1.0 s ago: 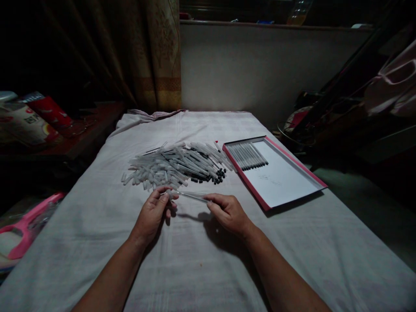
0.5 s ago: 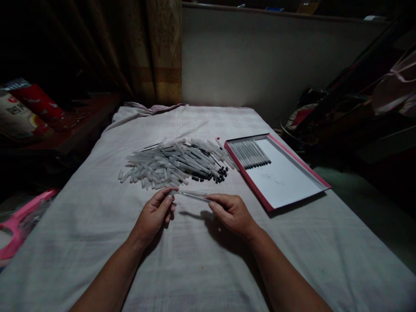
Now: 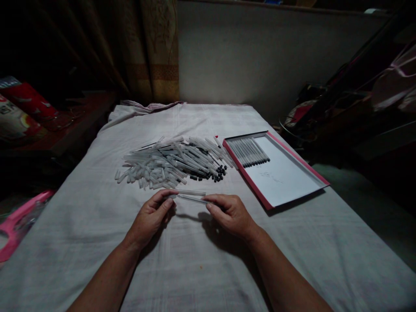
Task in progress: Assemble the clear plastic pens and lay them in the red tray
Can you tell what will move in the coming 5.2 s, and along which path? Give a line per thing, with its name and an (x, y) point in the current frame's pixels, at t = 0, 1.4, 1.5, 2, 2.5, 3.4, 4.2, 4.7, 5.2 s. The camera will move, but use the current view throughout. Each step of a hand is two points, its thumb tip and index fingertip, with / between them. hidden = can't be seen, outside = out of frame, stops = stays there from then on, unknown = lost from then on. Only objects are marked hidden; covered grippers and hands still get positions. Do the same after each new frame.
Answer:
clear plastic pen: (192, 198) (191, 204) (189, 207) (188, 208) (187, 208) (262, 148) stops
clear pen cap: (174, 196) (175, 202) (175, 206) (175, 205) (176, 206) hidden hidden hidden hidden
left hand: (176, 200)/(176, 194) (180, 202)/(178, 203) (176, 202)/(176, 210) (177, 203)/(172, 216) (179, 202)/(172, 215) (167, 192)/(168, 197) (170, 193)/(168, 195) (167, 192)/(168, 193) (163, 188)/(164, 190)
right hand: (207, 206)/(200, 202) (203, 210)/(198, 214) (202, 211)/(199, 217) (198, 211)/(198, 222) (197, 212)/(197, 221) (264, 147)/(263, 146) (267, 151)/(262, 147) (221, 180)/(211, 175) (201, 189)/(195, 185)

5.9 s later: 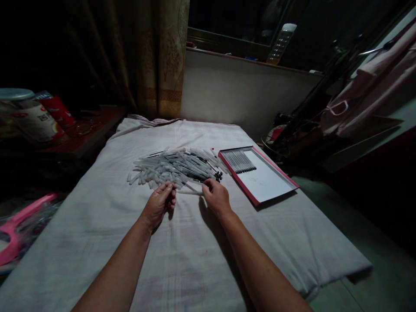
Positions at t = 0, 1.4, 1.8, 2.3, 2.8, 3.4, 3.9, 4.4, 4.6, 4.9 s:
clear plastic pen barrel: (193, 189) (185, 184) (181, 189) (182, 191) (185, 195) (179, 188) (186, 190) (189, 192) stops
thin black ink refill: hidden hidden (209, 182) (202, 189) (199, 193) hidden hidden hidden hidden hidden
left hand: (177, 185)/(174, 189) (184, 189)/(184, 185) (179, 192)/(181, 187) (178, 194)/(181, 189) (181, 198)/(184, 193) (175, 194)/(179, 187) (181, 196)/(186, 189) (184, 198)/(189, 190) stops
right hand: (203, 186)/(200, 187) (221, 168)/(219, 168) (217, 184)/(214, 185) (213, 190)/(212, 192) (211, 194)/(209, 196) (205, 182)/(200, 181) (206, 185)/(203, 184) (209, 184)/(206, 187) (207, 185)/(206, 190) (203, 191)/(202, 191)

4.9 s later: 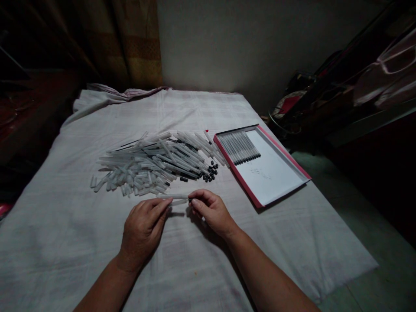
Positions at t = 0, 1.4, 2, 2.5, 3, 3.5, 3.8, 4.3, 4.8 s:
clear plastic pen barrel: (173, 202) (176, 203) (176, 203) (176, 203) (176, 203) (176, 205) (176, 204) (176, 202) (188, 194)
left hand: (167, 211)/(172, 200) (168, 212)/(174, 203) (169, 211)/(174, 203) (169, 212)/(174, 203) (169, 212)/(174, 203) (169, 213)/(175, 204) (169, 213)/(175, 205) (166, 209)/(168, 201) (136, 178)/(137, 174)
right hand: (189, 202)/(189, 199) (192, 206)/(188, 205) (191, 205)/(187, 206) (191, 206)/(187, 203) (190, 206)/(187, 209) (191, 205)/(188, 212) (190, 205)/(189, 212) (192, 203)/(188, 203) (204, 189)/(204, 187)

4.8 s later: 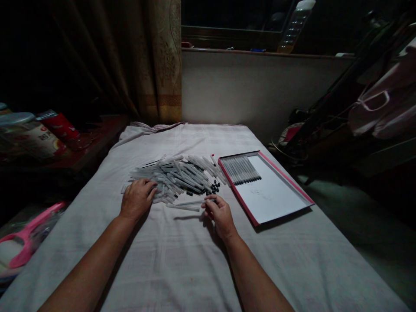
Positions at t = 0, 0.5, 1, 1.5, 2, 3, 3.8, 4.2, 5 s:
clear plastic pen barrel: (192, 204) (191, 204) (190, 207) (189, 219) (185, 220) (184, 216) (181, 218) (225, 190) (255, 168)
clear pen cap: hidden (170, 207) (175, 211) (179, 219) (177, 222) (173, 216) (172, 219) hidden hidden
left hand: (155, 188)/(155, 186) (168, 212)/(172, 206) (172, 216)/(176, 211) (177, 222)/(181, 220) (175, 223)/(181, 222) (173, 215)/(167, 229) (173, 219)/(167, 232) (166, 209)/(170, 219) (170, 212)/(167, 221)
right hand: (205, 199)/(206, 200) (209, 199)/(210, 199) (207, 201)/(207, 202) (199, 221)/(196, 224) (195, 220)/(191, 228) (196, 218)/(191, 220) (193, 220)/(189, 224) (222, 191)/(219, 193) (258, 171)/(257, 169)

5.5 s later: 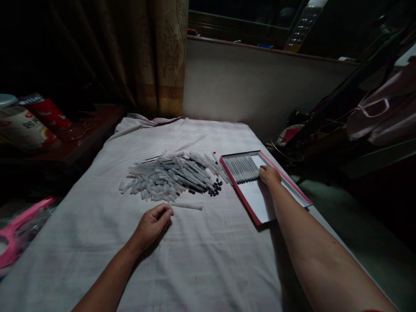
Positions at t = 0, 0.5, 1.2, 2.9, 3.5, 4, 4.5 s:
clear plastic pen barrel: hidden hidden (193, 198) (163, 203) (163, 203) (164, 202) (168, 203)
left hand: (173, 211)/(169, 219) (173, 210)/(169, 218) (172, 212)/(171, 220) (163, 207)/(165, 201) (164, 207)/(166, 202) (164, 207)/(166, 201) (166, 208)/(170, 201)
right hand: (260, 170)/(258, 167) (235, 169)/(229, 166) (205, 196)/(202, 194) (208, 188)/(205, 186) (214, 181)/(213, 179) (216, 184)/(215, 182) (228, 182)/(224, 184)

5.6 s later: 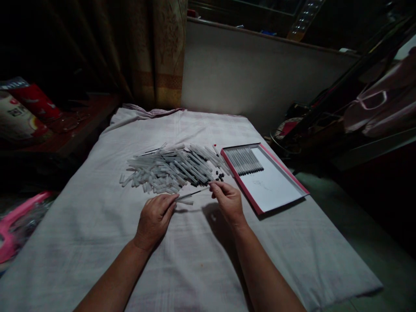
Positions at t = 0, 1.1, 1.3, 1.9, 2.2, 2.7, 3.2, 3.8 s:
clear plastic pen barrel: (176, 200) (175, 198) (179, 199) (182, 200) stops
small black pen end plug: hidden (198, 191) (200, 196) (196, 196) (195, 199) (196, 202) hidden hidden
right hand: (211, 185)/(207, 186) (197, 192)/(199, 193) (199, 198)/(200, 193) (197, 199)/(198, 195) (196, 202)/(193, 198) (198, 204)/(195, 200) stops

